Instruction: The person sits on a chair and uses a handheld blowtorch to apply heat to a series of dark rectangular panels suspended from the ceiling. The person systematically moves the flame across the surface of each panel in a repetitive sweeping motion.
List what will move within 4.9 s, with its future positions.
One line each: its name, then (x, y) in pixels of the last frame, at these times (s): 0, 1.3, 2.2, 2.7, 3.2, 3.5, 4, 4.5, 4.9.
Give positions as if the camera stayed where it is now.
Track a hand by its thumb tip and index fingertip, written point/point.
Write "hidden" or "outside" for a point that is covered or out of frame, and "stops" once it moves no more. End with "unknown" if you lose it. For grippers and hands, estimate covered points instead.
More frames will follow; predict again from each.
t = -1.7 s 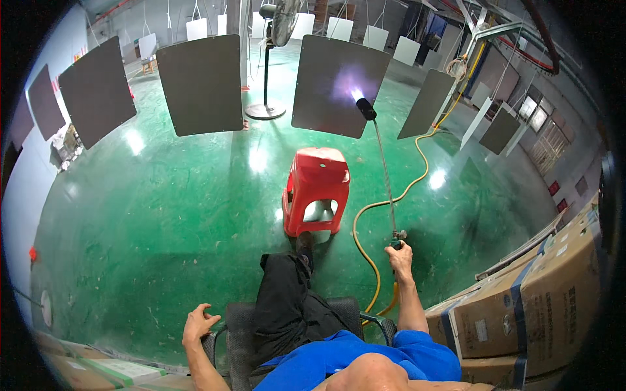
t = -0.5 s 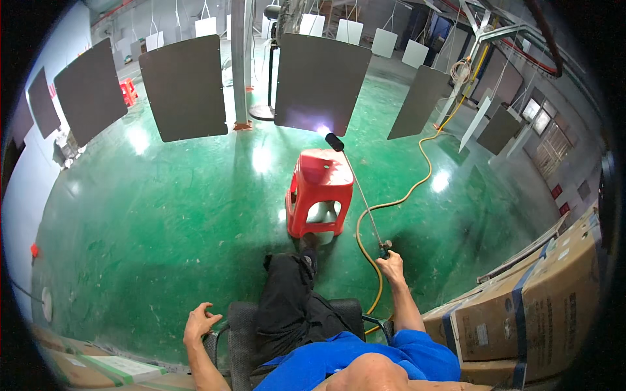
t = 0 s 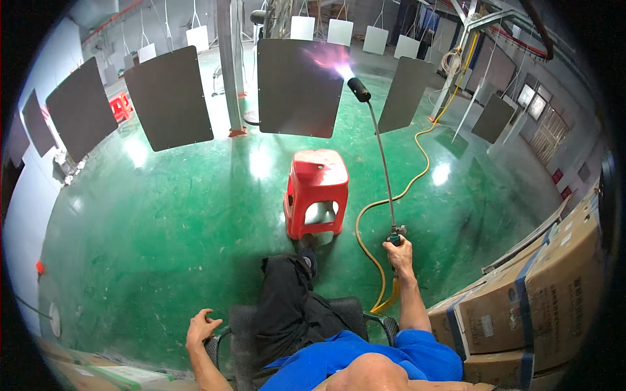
long-handled gas blowtorch: (385, 166) (413, 162) (394, 181) (380, 198) (386, 204) (392, 203) (400, 183) (406, 155) (406, 148)
right hand: (386, 243)/(390, 242) (403, 226)/(406, 226) (390, 240)/(393, 240) (382, 259)/(384, 259) (384, 258)/(386, 259) (387, 248)/(390, 251) (394, 229)/(397, 232) (402, 208)/(405, 208) (402, 210)/(405, 210)

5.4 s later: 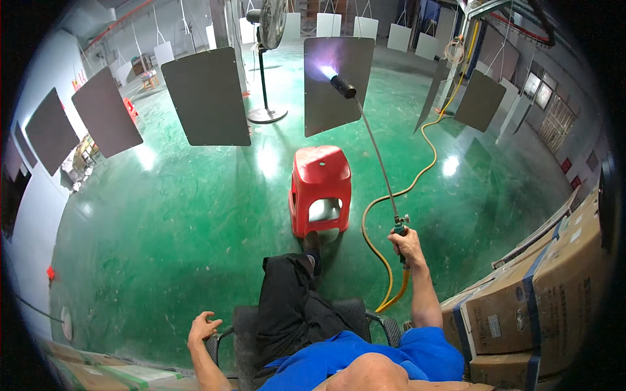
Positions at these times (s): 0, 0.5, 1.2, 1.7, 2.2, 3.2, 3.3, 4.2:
long-handled gas blowtorch: (380, 163) (374, 193) (368, 156) (366, 173) (359, 142) (342, 196) (360, 193) (411, 179)
left hand: (220, 323)/(211, 315) (220, 324)/(212, 316) (223, 322)/(213, 312) (237, 317)/(225, 304) (253, 308)/(243, 304) (251, 307)/(241, 304) (251, 307)/(240, 303) (208, 321)/(206, 323)
right hand: (391, 236)/(394, 235) (385, 254)/(388, 254) (379, 232)/(382, 231) (381, 249)/(384, 249) (369, 217)/(373, 215) (372, 264)/(377, 261) (379, 265)/(382, 263) (402, 252)/(404, 251)

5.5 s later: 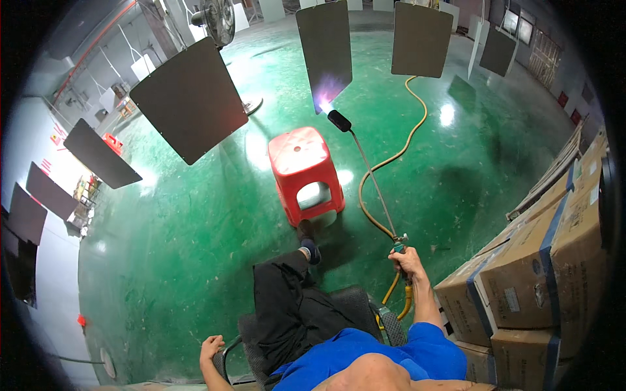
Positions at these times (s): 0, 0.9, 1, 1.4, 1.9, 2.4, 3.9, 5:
long-handled gas blowtorch: (377, 188) (386, 149) (385, 139) (388, 117) (369, 135) (365, 174) (349, 176) (312, 134)
left hand: (220, 336)/(220, 338) (223, 334)/(221, 335) (223, 334)/(221, 334) (224, 332)/(221, 332) (224, 333)/(221, 332) (225, 334)/(222, 333) (232, 332)/(225, 327) (236, 334)/(226, 325)
right hand: (391, 255)/(393, 253) (392, 201)/(395, 202) (392, 195)/(395, 195) (393, 179)/(396, 179) (388, 211)/(390, 209) (386, 239)/(388, 239) (381, 242)/(385, 241) (359, 222)/(361, 216)

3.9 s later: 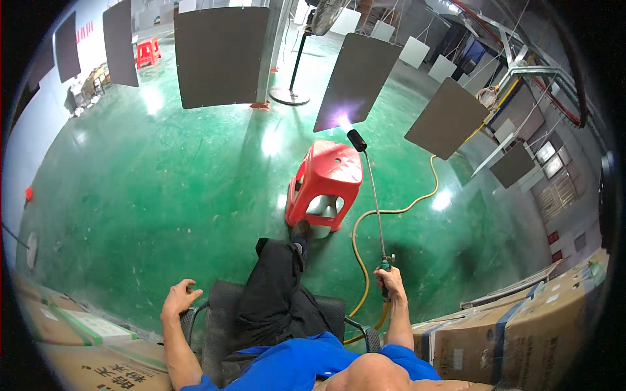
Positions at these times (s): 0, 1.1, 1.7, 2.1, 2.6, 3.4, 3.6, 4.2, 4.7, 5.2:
long-handled gas blowtorch: (377, 205) (378, 157) (350, 197) (363, 197) (421, 185) (396, 199) (392, 205) (410, 221) (430, 202) (432, 179)
left hand: (200, 293)/(192, 284) (204, 296)/(194, 283) (234, 297)/(224, 283) (227, 281)/(215, 276) stops
right hand: (376, 271)/(378, 272) (376, 245)/(379, 241) (364, 268)/(367, 267) (366, 262)/(370, 263) (398, 245)/(401, 247) (384, 256)/(387, 259) (381, 260)/(384, 262) (390, 270)/(392, 275) (406, 253)/(408, 256) (409, 239)/(412, 240)

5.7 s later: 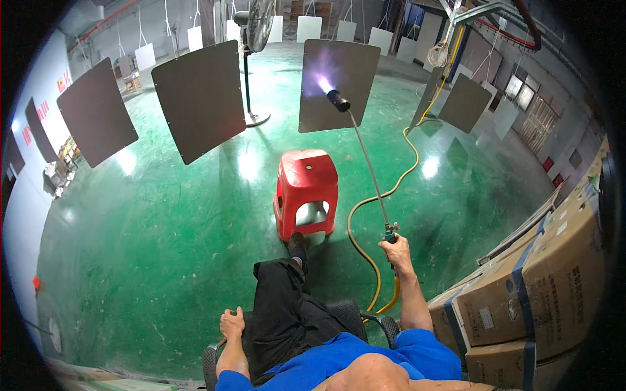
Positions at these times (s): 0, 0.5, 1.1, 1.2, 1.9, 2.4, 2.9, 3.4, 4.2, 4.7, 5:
long-handled gas blowtorch: (372, 173) (370, 191) (375, 164) (372, 159) (336, 177) (332, 197) (361, 196) (376, 153) (312, 158) (308, 190) (327, 195)
left hand: (239, 308)/(231, 313) (239, 309)/(231, 313) (240, 305)/(226, 300) (228, 307)/(214, 298) (210, 328)/(202, 323) (213, 325)/(205, 319) (224, 328)/(216, 320) (241, 335)/(231, 326) (243, 346)/(235, 328) (232, 338)/(221, 328) (222, 335)/(212, 329)
right hand: (381, 242)/(386, 241) (380, 255)/(386, 254) (378, 231)/(382, 232) (376, 229)/(380, 229) (361, 247)/(366, 244) (361, 257)/(367, 254) (376, 258)/(381, 255) (384, 228)/(388, 228) (349, 237)/(355, 235) (351, 252)/(357, 249) (360, 258)/(365, 255)

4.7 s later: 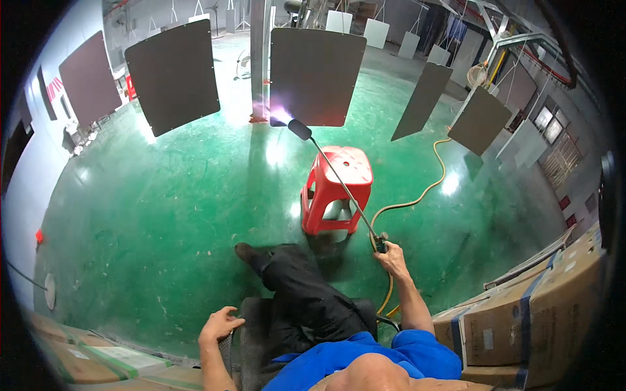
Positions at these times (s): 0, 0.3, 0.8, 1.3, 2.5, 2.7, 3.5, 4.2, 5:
long-handled gas blowtorch: (345, 187) (362, 195) (385, 197) (437, 176) (401, 203) (405, 204) (437, 160) (413, 174) (395, 200)
left hand: (244, 322)/(233, 310) (233, 317)/(223, 310) (234, 303)/(223, 294) (235, 303)/(226, 296) (230, 304)/(222, 298) (228, 303)/(220, 297) (229, 298)/(221, 290) stops
right hand: (377, 254)/(382, 252) (384, 261)/(388, 259) (394, 269)/(397, 267) (418, 250)/(420, 249) (396, 263)/(399, 265) (399, 256)/(401, 260) (426, 218)/(428, 219) (409, 251)/(411, 249) (396, 262)/(397, 264)

